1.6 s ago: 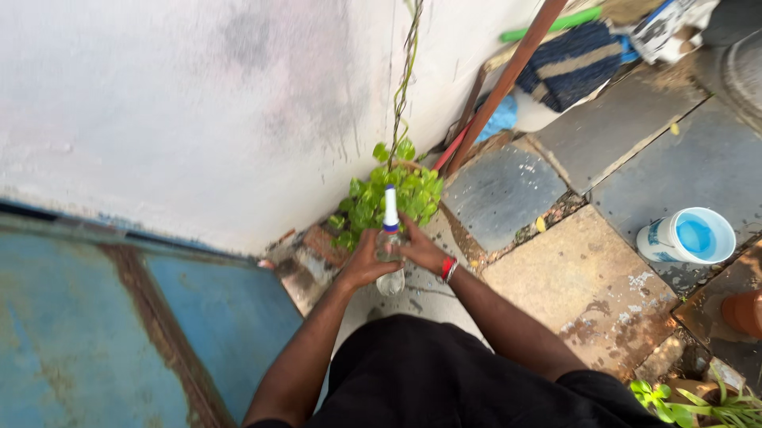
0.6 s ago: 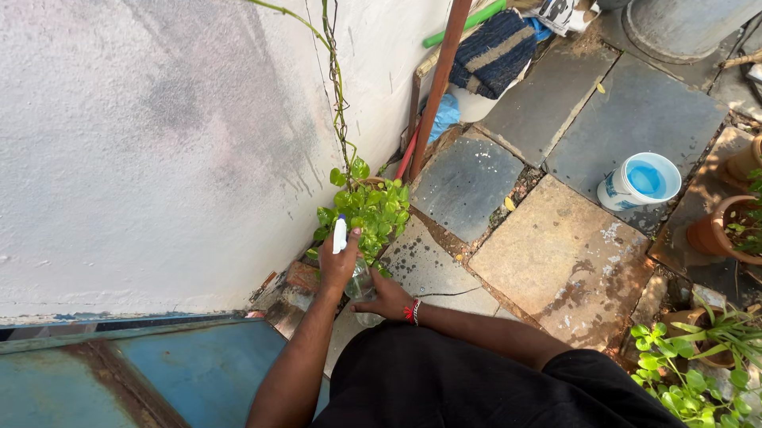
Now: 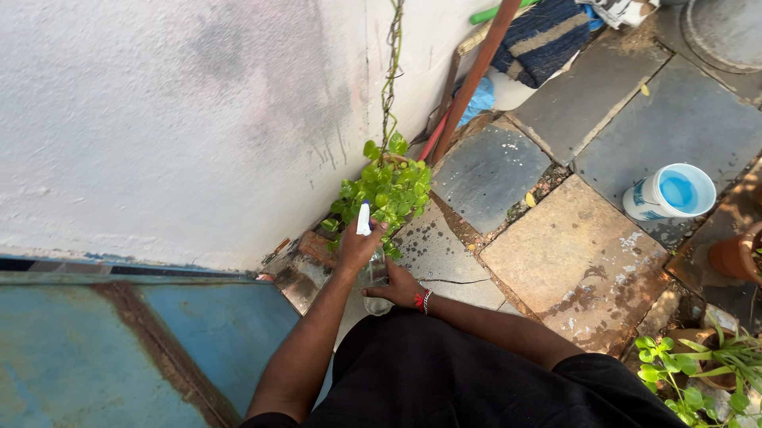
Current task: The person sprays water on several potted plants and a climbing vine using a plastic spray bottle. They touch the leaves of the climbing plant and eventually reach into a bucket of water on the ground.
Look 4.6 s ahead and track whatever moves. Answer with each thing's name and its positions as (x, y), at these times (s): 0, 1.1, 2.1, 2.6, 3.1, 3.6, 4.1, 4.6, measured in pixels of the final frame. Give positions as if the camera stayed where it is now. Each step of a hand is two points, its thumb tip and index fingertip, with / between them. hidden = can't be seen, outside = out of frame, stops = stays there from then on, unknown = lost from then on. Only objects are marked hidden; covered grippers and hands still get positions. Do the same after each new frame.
clear plastic spray bottle: (375, 283) (373, 284) (375, 292) (382, 287) (386, 276) (400, 267) (430, 247) (437, 240)
white and blue trigger spray head: (363, 219) (359, 223) (357, 226) (366, 225) (367, 224) (381, 230) (400, 212) (402, 205)
left hand: (384, 223)/(375, 227) (377, 224)/(370, 232) (375, 228)/(370, 239) (386, 227)/(378, 237) (387, 226)/(379, 234) (408, 242)/(389, 225) (422, 209)/(411, 212) (424, 202)/(414, 207)
right hand: (364, 294)/(376, 260) (363, 293)/(374, 266) (366, 297)/(375, 270) (375, 296)/(383, 269) (380, 290)/(387, 265) (399, 285)/(399, 247) (429, 263)/(425, 238) (439, 254)/(431, 232)

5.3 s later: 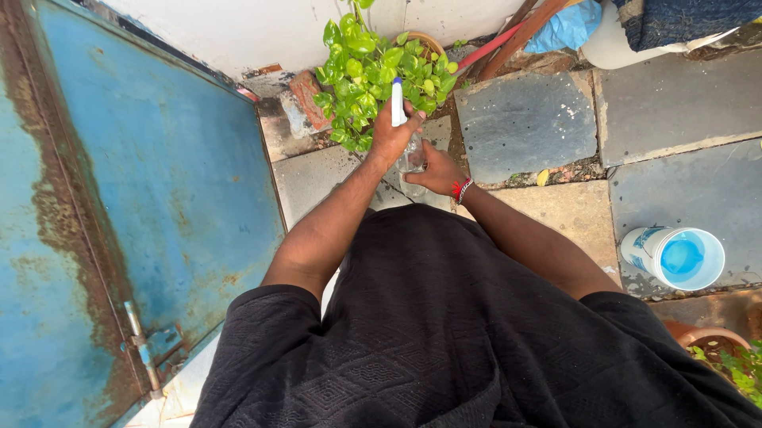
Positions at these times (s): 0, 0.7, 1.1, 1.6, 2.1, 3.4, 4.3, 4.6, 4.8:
clear plastic spray bottle: (412, 160) (385, 162) (376, 163) (371, 165) (368, 165) (373, 136) (375, 149) (374, 163) (377, 168)
white and blue trigger spray head: (398, 102) (375, 103) (365, 99) (364, 96) (358, 98) (367, 67) (375, 83) (381, 98) (387, 103)
left hand: (422, 114)/(410, 113) (400, 112)/(389, 115) (389, 110)/(378, 115) (385, 109)/(376, 111) (382, 110)/(374, 115) (392, 85)/(381, 85) (397, 101)/(385, 101) (400, 116)/(389, 117) (404, 119)/(394, 116)
right hand: (405, 179)/(415, 152) (380, 181)/(394, 155) (368, 179)/(382, 152) (363, 179)/(379, 153) (360, 180)/(377, 153) (361, 152)/(390, 112) (364, 163)/(385, 136) (363, 176)/(387, 153) (368, 179)/(391, 155)

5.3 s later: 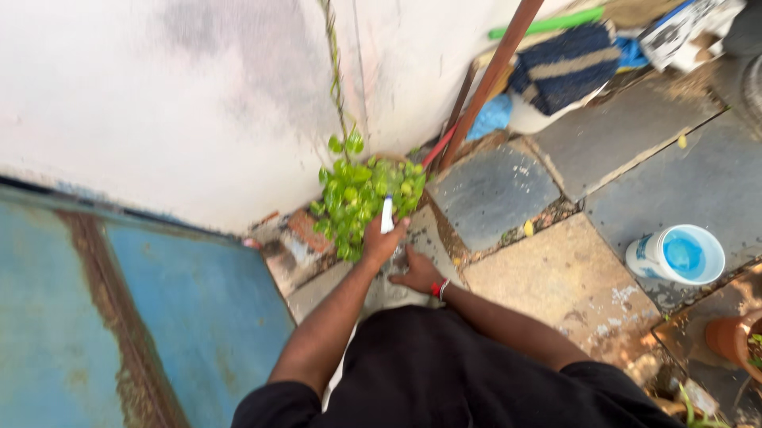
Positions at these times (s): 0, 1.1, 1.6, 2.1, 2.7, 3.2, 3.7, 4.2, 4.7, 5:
clear plastic spray bottle: (396, 262) (415, 262) (433, 266) (442, 267) (445, 269) (450, 266) (449, 268) (446, 269) (419, 276) (398, 293)
white and blue trigger spray head: (387, 214) (394, 222) (415, 226) (413, 224) (415, 219) (424, 215) (435, 209) (427, 216) (392, 233) (370, 252)
left hand: (407, 221)/(397, 224) (415, 225)/(397, 208) (427, 264)/(407, 244) (447, 264)/(424, 249) (451, 261)/(427, 246) (457, 259)/(433, 240) (460, 258)/(435, 243) (455, 261)/(425, 247) (432, 272)/(410, 253) (407, 289)/(393, 273)
right hand: (391, 281)/(402, 248) (394, 251)/(399, 212) (405, 235)/(408, 231) (404, 230)/(410, 231) (407, 225)/(412, 227) (413, 220)/(417, 220) (424, 212)/(431, 217) (416, 218)/(420, 220) (384, 241)/(386, 240) (360, 256)/(368, 254)

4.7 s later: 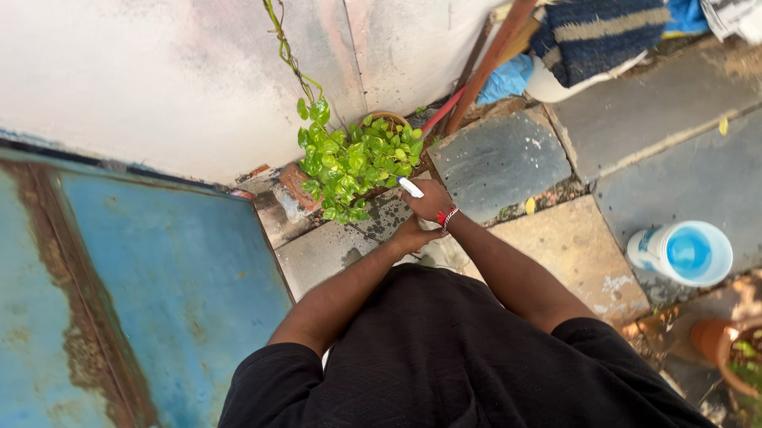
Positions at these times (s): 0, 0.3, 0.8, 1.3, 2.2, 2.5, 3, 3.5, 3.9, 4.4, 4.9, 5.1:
clear plastic spray bottle: (433, 235) (409, 250) (381, 256) (395, 257) (514, 275) (567, 264) (644, 286) (719, 238) outside outside outside outside
white and blue trigger spray head: (411, 188) (385, 205) (359, 213) (385, 209) (543, 244) (614, 273) (697, 290) outside outside outside outside outside
left hand: (447, 233)/(427, 210) (419, 247)/(405, 228) (392, 259)/(387, 239) (402, 261)/(393, 232) (501, 270)/(499, 248) (555, 264)/(572, 243) (645, 289)/(669, 270) (734, 242)/outside outside outside outside outside
right hand: (401, 196)/(403, 194) (375, 208)/(383, 207) (350, 218)/(360, 216) (370, 210)/(379, 211) (527, 239)/(535, 230) (604, 261)/(607, 250) (694, 279)/(724, 267) (758, 222)/outside outside outside outside outside

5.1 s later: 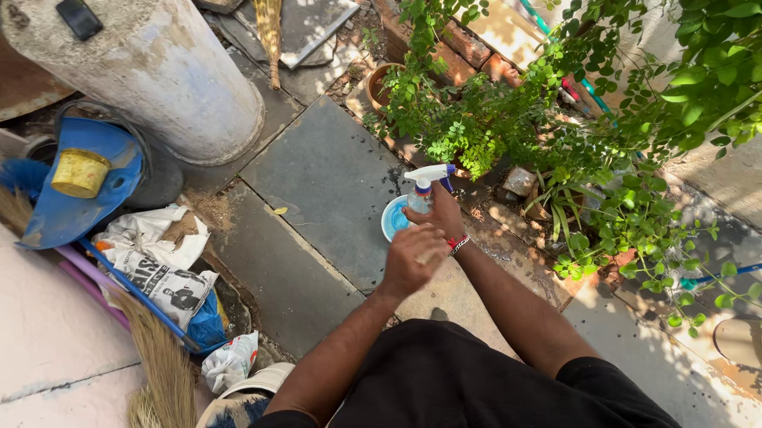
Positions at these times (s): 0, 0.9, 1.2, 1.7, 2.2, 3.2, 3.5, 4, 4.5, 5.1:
clear plastic spray bottle: (418, 204) (404, 185) (403, 190) stops
white and blue trigger spray head: (430, 176) (399, 165) (407, 168) (393, 172) (368, 190) (365, 195) stops
left hand: (443, 245)/(436, 233) (413, 178)/(398, 159) (407, 184)/(403, 170) (402, 183)/(388, 173) (379, 193)/(372, 183) (378, 195)/(369, 191) stops
right hand: (403, 210)/(422, 185) (394, 192)/(401, 167) (397, 194)/(402, 176) (395, 203)/(398, 186) (400, 201)/(406, 188) stops

